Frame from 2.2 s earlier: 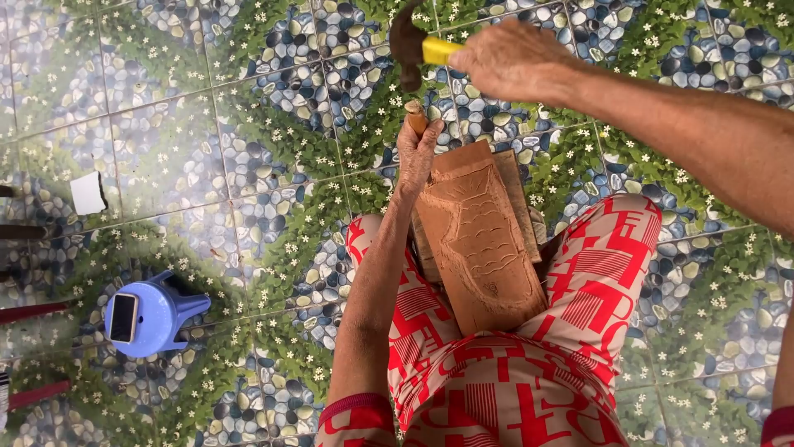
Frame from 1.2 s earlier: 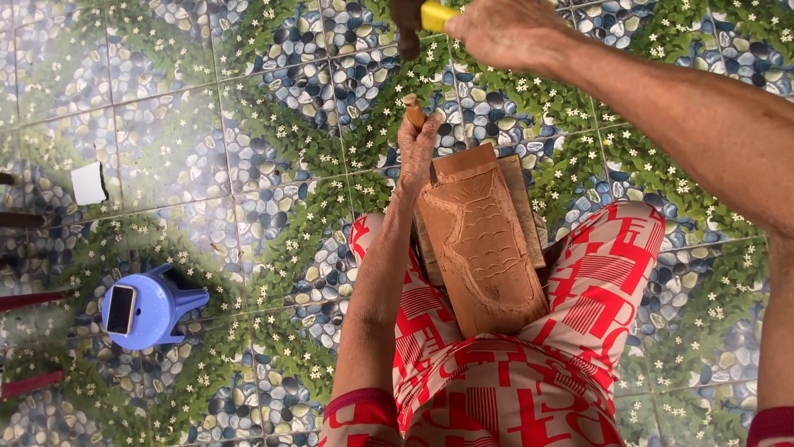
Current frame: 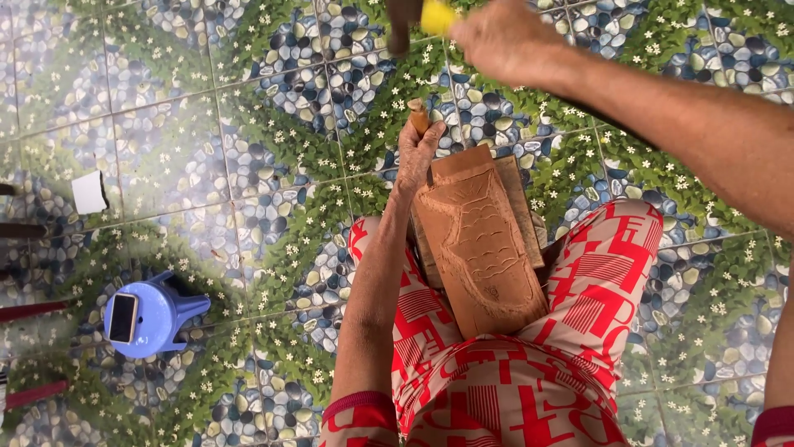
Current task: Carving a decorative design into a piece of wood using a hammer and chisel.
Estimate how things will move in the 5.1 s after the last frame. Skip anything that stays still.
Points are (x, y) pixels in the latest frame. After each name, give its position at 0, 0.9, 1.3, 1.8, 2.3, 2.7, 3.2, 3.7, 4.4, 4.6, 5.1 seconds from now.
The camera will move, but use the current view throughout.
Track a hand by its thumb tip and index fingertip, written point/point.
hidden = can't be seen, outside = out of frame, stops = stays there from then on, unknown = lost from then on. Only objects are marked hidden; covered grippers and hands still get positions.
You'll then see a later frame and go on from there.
claw hammer with yellow and black handle: (444, 20) (453, 31) (458, 41) (455, 21) (404, 16) (446, 9) (398, 13) (443, 56) (448, 53) (429, 13) (419, 6)
wooden-handled chisel: (422, 128) (425, 129) (423, 130) (424, 129) (426, 129) (424, 126) (423, 126) (421, 127) (403, 129) stops
left hand: (442, 124)/(427, 135) (444, 121)/(431, 132) (445, 124)/(431, 134) (445, 123)/(428, 136) (443, 122)/(427, 137) (443, 119)/(432, 131) (440, 119)/(437, 126) (437, 121)/(437, 127) (419, 120)/(410, 136) stops
right hand: (456, 35)/(467, 66) (465, 38)/(495, 65) (468, 50)/(497, 73) (463, 27)/(488, 47) outside/(493, 35) outside/(490, 24) outside/(488, 27) (469, 77)/(465, 70) (457, 54)/(497, 78) (439, 3)/(462, 40) (432, 3)/(442, 26)

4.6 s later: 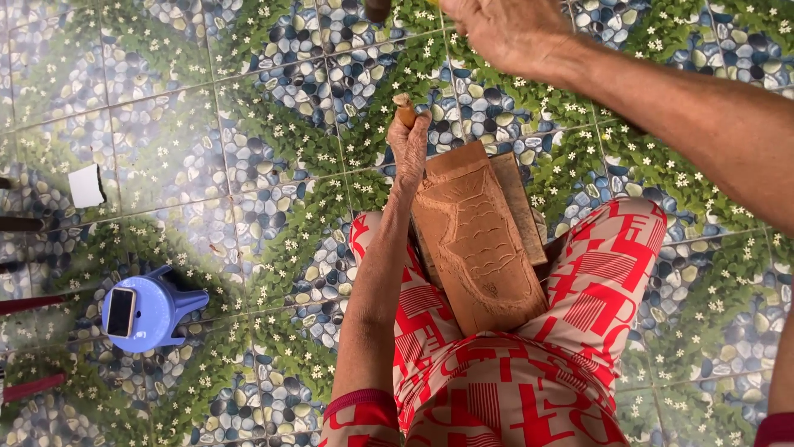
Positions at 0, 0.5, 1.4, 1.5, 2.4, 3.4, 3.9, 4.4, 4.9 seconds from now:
claw hammer with yellow and black handle: (432, 3) outside (446, 34) (447, 45) (429, 62) (437, 10) (439, 57) (461, 53) (446, 69)
right hand: outside/(465, 30) outside/(445, 16) (452, 41)/(487, 67) (456, 49)/(492, 73) (440, 69)/(465, 88) (441, 19)/(472, 54) (450, 68)/(479, 85) (468, 58)/(503, 86) (456, 74)/(484, 99)

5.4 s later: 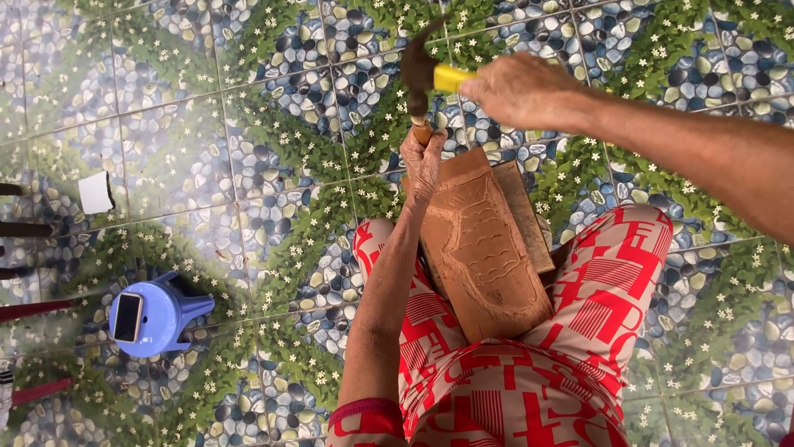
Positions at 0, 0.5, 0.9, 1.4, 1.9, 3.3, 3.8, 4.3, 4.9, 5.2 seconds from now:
claw hammer with yellow and black handle: (455, 81) (451, 80) (459, 80) (450, 73) (443, 51) (444, 46) (436, 23) (439, 11) outside (433, 62)
left hand: (440, 133)/(430, 146) (442, 133)/(428, 148) (437, 130)/(427, 141) (438, 128)/(423, 143) (437, 124)/(434, 129) (437, 121)/(424, 137) (437, 121)/(425, 134) (437, 120)/(423, 133) (434, 122)/(422, 137) (431, 119)/(426, 131)
right hand: (466, 89)/(493, 109) (461, 89)/(491, 114) (471, 88)/(494, 109) (471, 93)/(478, 98) (453, 55)/(485, 76) (455, 52)/(474, 65) (447, 25)/(466, 43) (449, 13)/(469, 37) (449, 4)/outside (441, 66)/(462, 83)

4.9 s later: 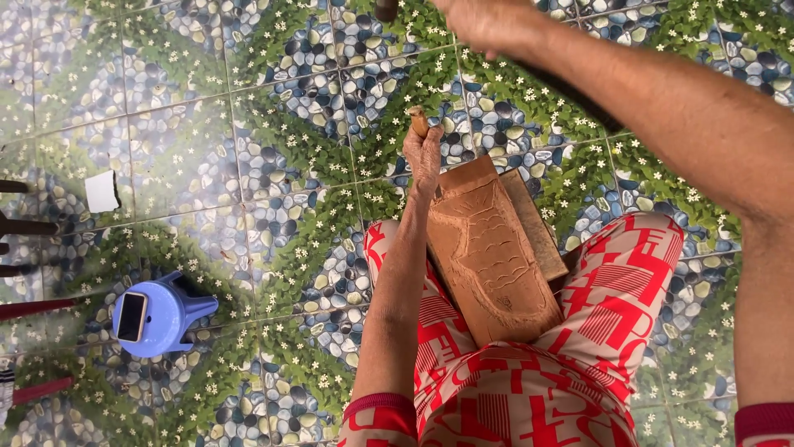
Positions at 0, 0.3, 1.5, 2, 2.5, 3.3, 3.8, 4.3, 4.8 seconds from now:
claw hammer with yellow and black handle: (434, 4) (438, 68) (441, 12) (446, 10) outside (444, 54) (442, 63) (447, 59) (429, 10)
wooden-handled chisel: (422, 133) (418, 134) (424, 130) (422, 131) (425, 130) (423, 131) (420, 133) (403, 139) (413, 137)
left hand: (437, 127)/(425, 142) (434, 125)/(430, 136) (439, 123)/(430, 133) (441, 133)/(428, 138) (444, 132)/(431, 138) (442, 132)/(431, 139) (440, 134)/(429, 140) (424, 132)/(406, 146) (431, 134)/(414, 147)
right hand: (456, 12)/outside (445, 72)/(467, 89) (452, 18)/(468, 45) (455, 10)/(471, 43) outside/(459, 21) (455, 58)/(476, 77) (447, 69)/(472, 92) (455, 62)/(480, 86) (433, 14)/(458, 47)

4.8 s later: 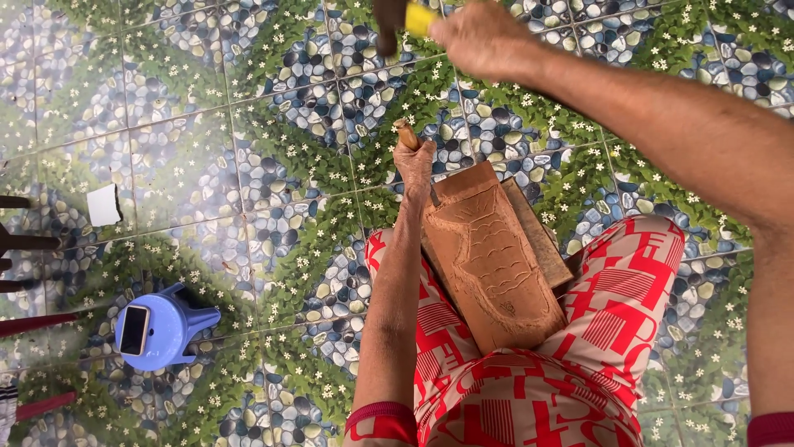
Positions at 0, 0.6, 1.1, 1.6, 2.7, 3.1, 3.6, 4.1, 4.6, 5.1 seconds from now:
claw hammer with yellow and black handle: (426, 22) (409, 32) (418, 62) (415, 70) (443, 65) outside (437, 36) (485, 49) (551, 203) (519, 250)
wooden-handled chisel: (412, 145) (417, 145) (416, 144) (419, 141) (419, 141) (425, 137) (424, 136) (400, 155) (409, 174) (409, 183)
left hand: (430, 143)/(413, 155) (435, 144)/(422, 154) (436, 144)/(419, 153) (436, 142)/(423, 149) (437, 139)/(425, 149) (442, 138)/(431, 145) (441, 138)/(431, 144) (399, 137)/(398, 135) (413, 162)/(412, 156) (417, 171)/(416, 164)
right hand: (429, 26)/(455, 58) (418, 39)/(439, 63) (415, 63)/(443, 85) (416, 73)/(447, 88) (450, 64)/(476, 91) (447, 10)/(464, 38) (448, 46)/(461, 58) (497, 62)/(504, 89) (546, 211)/(540, 220) (512, 258)/(514, 263)

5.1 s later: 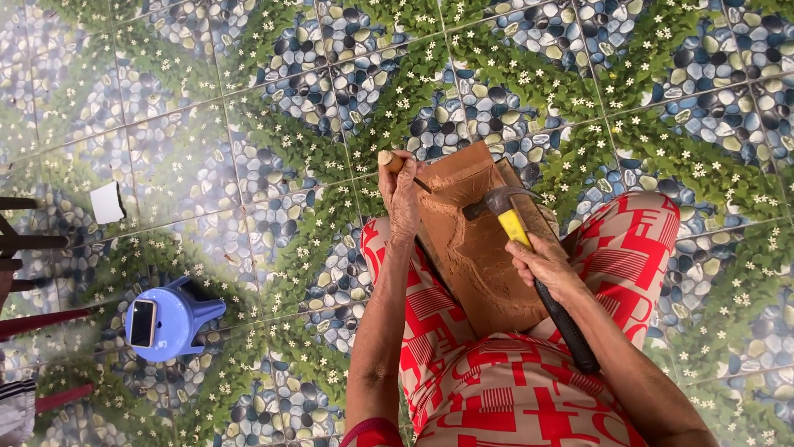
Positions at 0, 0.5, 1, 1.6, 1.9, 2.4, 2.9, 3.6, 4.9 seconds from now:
claw hammer with yellow and black handle: (517, 235) (517, 234) (518, 233) (535, 239) (580, 248) (575, 263) (580, 196) (564, 188) (540, 214)
wooden-handled chisel: (402, 170) (406, 170) (415, 172) (412, 164) (399, 165) (403, 166) (390, 185) (397, 189) (452, 165)
carved wooden board: (484, 241) (484, 241) (484, 241) (487, 239) (483, 238) (488, 239) (496, 219) (498, 229) (507, 237)
left hand: (409, 157)/(409, 151) (419, 153)/(417, 151) (429, 180)/(409, 172) (416, 169)/(410, 160) (413, 173)/(404, 164) (415, 172)/(407, 161) (400, 191)/(397, 181) (419, 187)/(413, 181) (469, 165)/(454, 159)
right hand: (510, 243)/(513, 247) (509, 243)/(510, 247) (510, 242)/(510, 251) (517, 252)/(530, 267) (559, 258)/(570, 258) (549, 285)/(563, 279) (562, 227)/(569, 216) (545, 200)/(554, 203) (528, 220)/(533, 229)

